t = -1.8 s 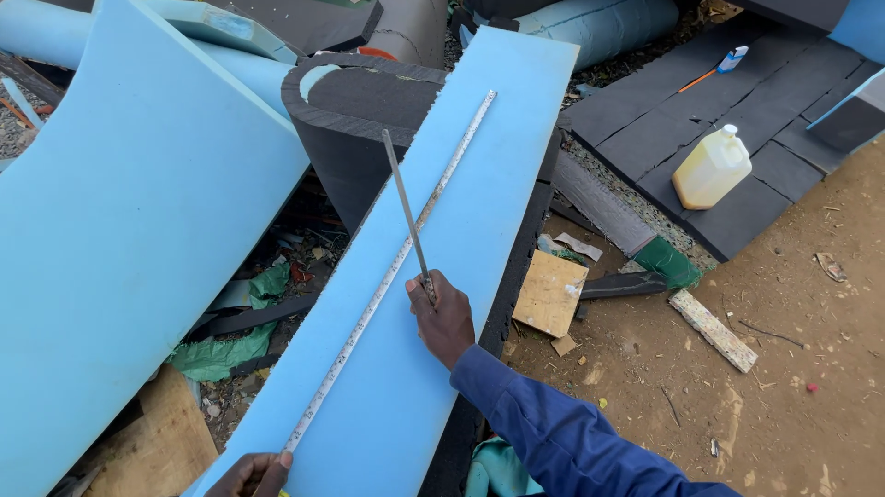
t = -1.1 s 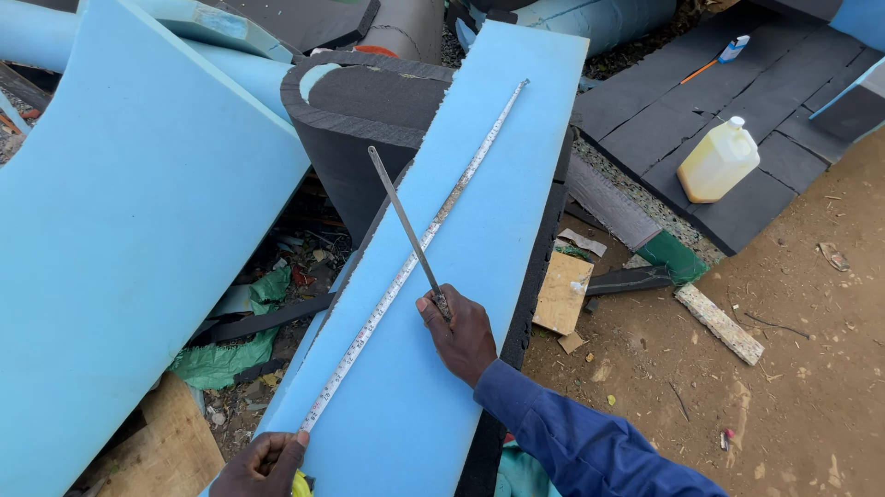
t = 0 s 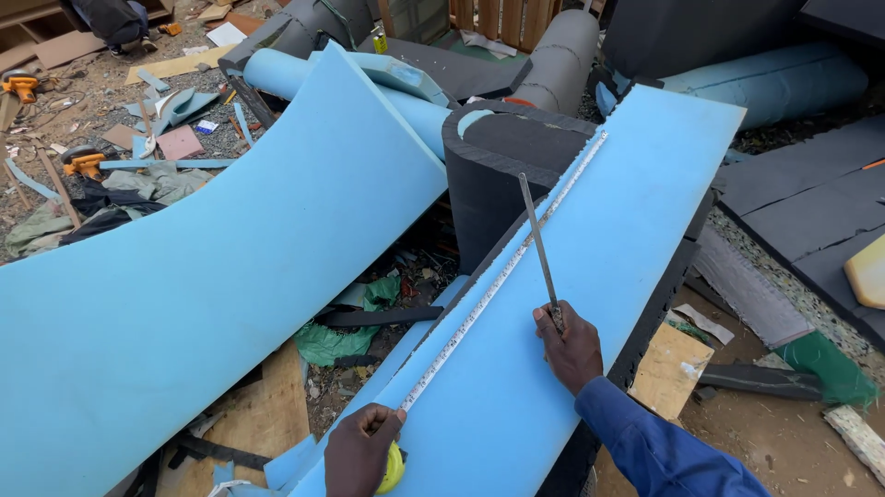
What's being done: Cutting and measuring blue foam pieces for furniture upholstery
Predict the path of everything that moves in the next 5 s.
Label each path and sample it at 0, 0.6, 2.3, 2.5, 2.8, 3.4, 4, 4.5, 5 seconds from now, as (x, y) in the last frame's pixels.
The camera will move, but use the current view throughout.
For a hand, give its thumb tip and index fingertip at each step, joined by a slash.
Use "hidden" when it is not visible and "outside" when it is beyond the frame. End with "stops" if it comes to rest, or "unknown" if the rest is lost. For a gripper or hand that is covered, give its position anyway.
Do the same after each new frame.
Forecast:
yellow tape measure: (391, 467) (475, 336) (304, 472) (311, 469) (314, 467) (322, 463) (325, 482) outside outside
hacksaw blade knife: (541, 251) (554, 251) hidden hidden (487, 439) (430, 433) (544, 399) (574, 431) (569, 443)
left hand: (403, 411)/(400, 432) (482, 296)/(474, 308) (316, 458)/(315, 458) (317, 458)/(319, 456) (319, 453)/(321, 452) (322, 453)/(323, 453) (336, 461)/(342, 471) outside outside

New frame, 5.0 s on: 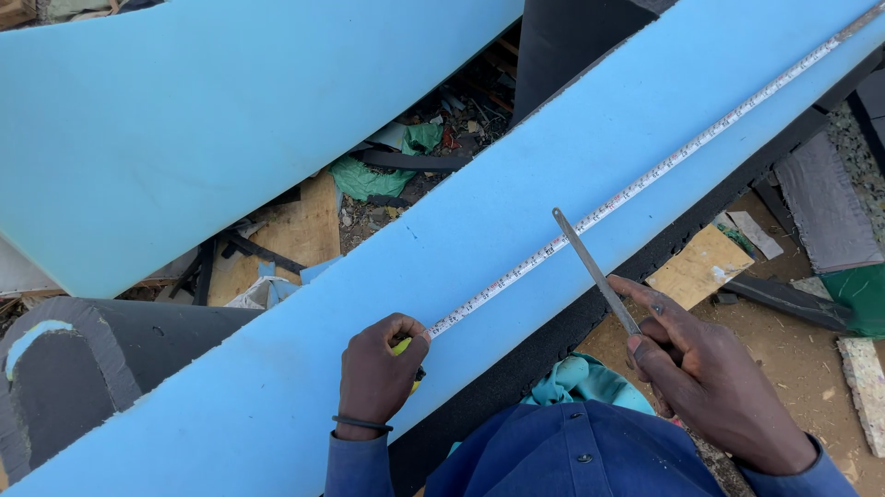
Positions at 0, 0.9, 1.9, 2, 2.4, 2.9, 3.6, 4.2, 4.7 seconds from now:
yellow tape measure: (405, 359) (399, 349) (405, 347) (404, 346) (405, 340) (431, 334) (415, 338) (437, 317) (419, 286)
hacksaw blade knife: (602, 282) (543, 333) (525, 340) (526, 338) (592, 380) (568, 304) (459, 295) (497, 280) (497, 269)
left hand: (421, 336)/(423, 344) (412, 338)/(412, 337) (417, 332)/(415, 333) (417, 332)/(415, 333) (419, 330)/(418, 333) (448, 322)/(449, 323) (447, 300)/(431, 295) (464, 295)/(446, 286) (449, 265)/(402, 239)
right hand: (633, 338)/(611, 272) (590, 385)/(549, 323) (570, 390)/(535, 329) (573, 389)/(537, 331) (650, 435)/(607, 384) (605, 381)/(593, 286) (504, 345)/(482, 291) (528, 318)/(510, 272) (520, 311)/(502, 255)

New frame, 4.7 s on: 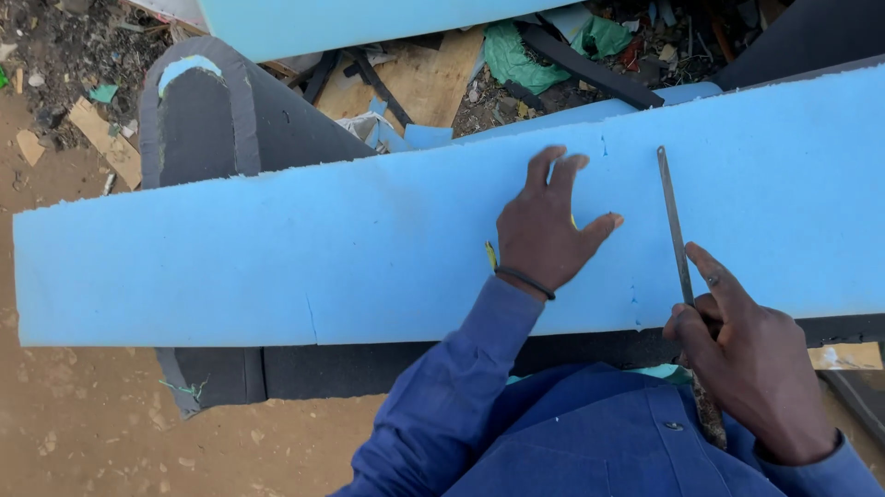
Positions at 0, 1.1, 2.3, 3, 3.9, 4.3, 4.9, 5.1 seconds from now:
yellow tape measure: (573, 224) hidden (570, 164) (576, 164) (554, 157) (545, 173) stops
hacksaw blade knife: (680, 255) (648, 236) (666, 304) (669, 320) (634, 290) (656, 418) (641, 409) (679, 461)
long blue foam slab: (615, 228) (622, 231) (625, 232) (628, 238) (605, 238) (604, 253) (603, 243) (602, 234)
left hand: (619, 219)/(586, 163) (614, 212)/(583, 109) (650, 187)/(613, 112) (654, 183)/(610, 138) (635, 169)/(584, 132) (623, 183)/(585, 153) (621, 182)/(589, 139) (623, 181)/(593, 135)
right hand: (679, 314)/(694, 243) (664, 255)/(635, 200) (696, 430)/(690, 334) (694, 434)/(689, 353) (643, 355)/(639, 299) outside/(679, 436) (659, 492)/(661, 442) outside

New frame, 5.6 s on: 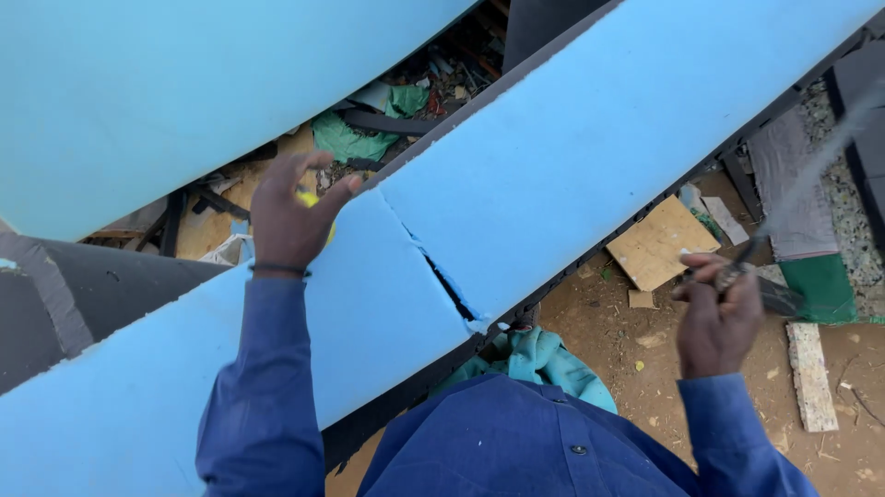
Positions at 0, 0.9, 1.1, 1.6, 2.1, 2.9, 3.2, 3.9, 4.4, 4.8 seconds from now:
yellow tape measure: (312, 207) (461, 254) (569, 189) (633, 137) (646, 50) outside stops
hacksaw blade knife: (795, 193) (817, 143) outside outside outside outside outside outside outside outside
long blue foam slab: (449, 248) (449, 248) (449, 248) (449, 248) (449, 248) (677, 73) (642, 47) (652, 42) (639, 40) (639, 40)
left hand: (362, 185)/(334, 166) (506, 203)/(493, 194) (628, 148)/(603, 149) (689, 102)/(664, 106) outside outside outside outside outside outside
right hand: (702, 273)/(696, 273) (755, 210)/(727, 204) (836, 208)/(813, 206) (867, 72)/(840, 78) outside/(803, 5) outside outside outside outside outside

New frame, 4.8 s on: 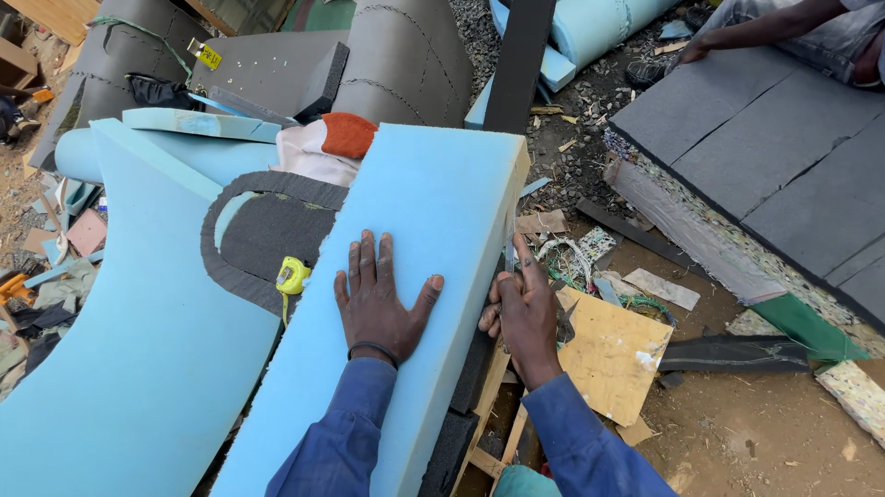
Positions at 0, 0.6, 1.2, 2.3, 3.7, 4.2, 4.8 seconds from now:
hacksaw blade knife: (510, 248) (511, 239) (494, 275) (459, 412) (436, 459) outside outside
left hand: (442, 276)/(388, 238) (444, 271)/(389, 233) (441, 273)/(387, 234) (436, 274)/(385, 230) outside outside outside
right hand: (506, 278)/(520, 235) (514, 227)/(523, 189) (499, 265)/(510, 226) (460, 417)/(471, 363) (434, 452)/(451, 400) outside outside

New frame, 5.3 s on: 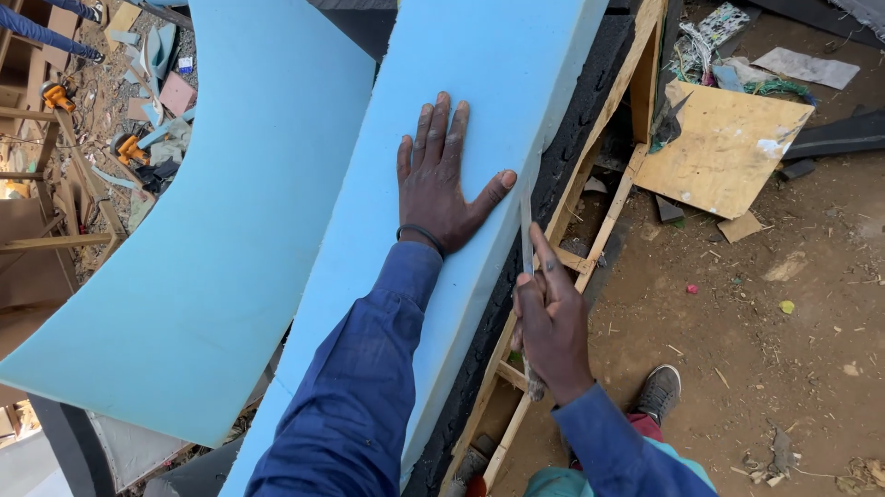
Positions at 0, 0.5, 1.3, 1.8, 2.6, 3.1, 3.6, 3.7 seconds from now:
hacksaw blade knife: (527, 248) (518, 255) (469, 400) (465, 368) (426, 472) (421, 489) outside outside
long blue foam slab: (463, 90) (463, 90) (463, 90) (463, 90) (463, 90) (458, 173) (465, 170) (462, 165)
left hand: (517, 179)/(465, 105) (513, 173)/(466, 106) (430, 383)/(392, 314) (429, 374)/(393, 309) (434, 368)/(396, 305) stops
right hand: (527, 273)/(539, 224) (519, 257)/(533, 208) (469, 434)/(481, 380) (466, 373)/(477, 324) outside/(437, 445) outside/(434, 447) outside outside

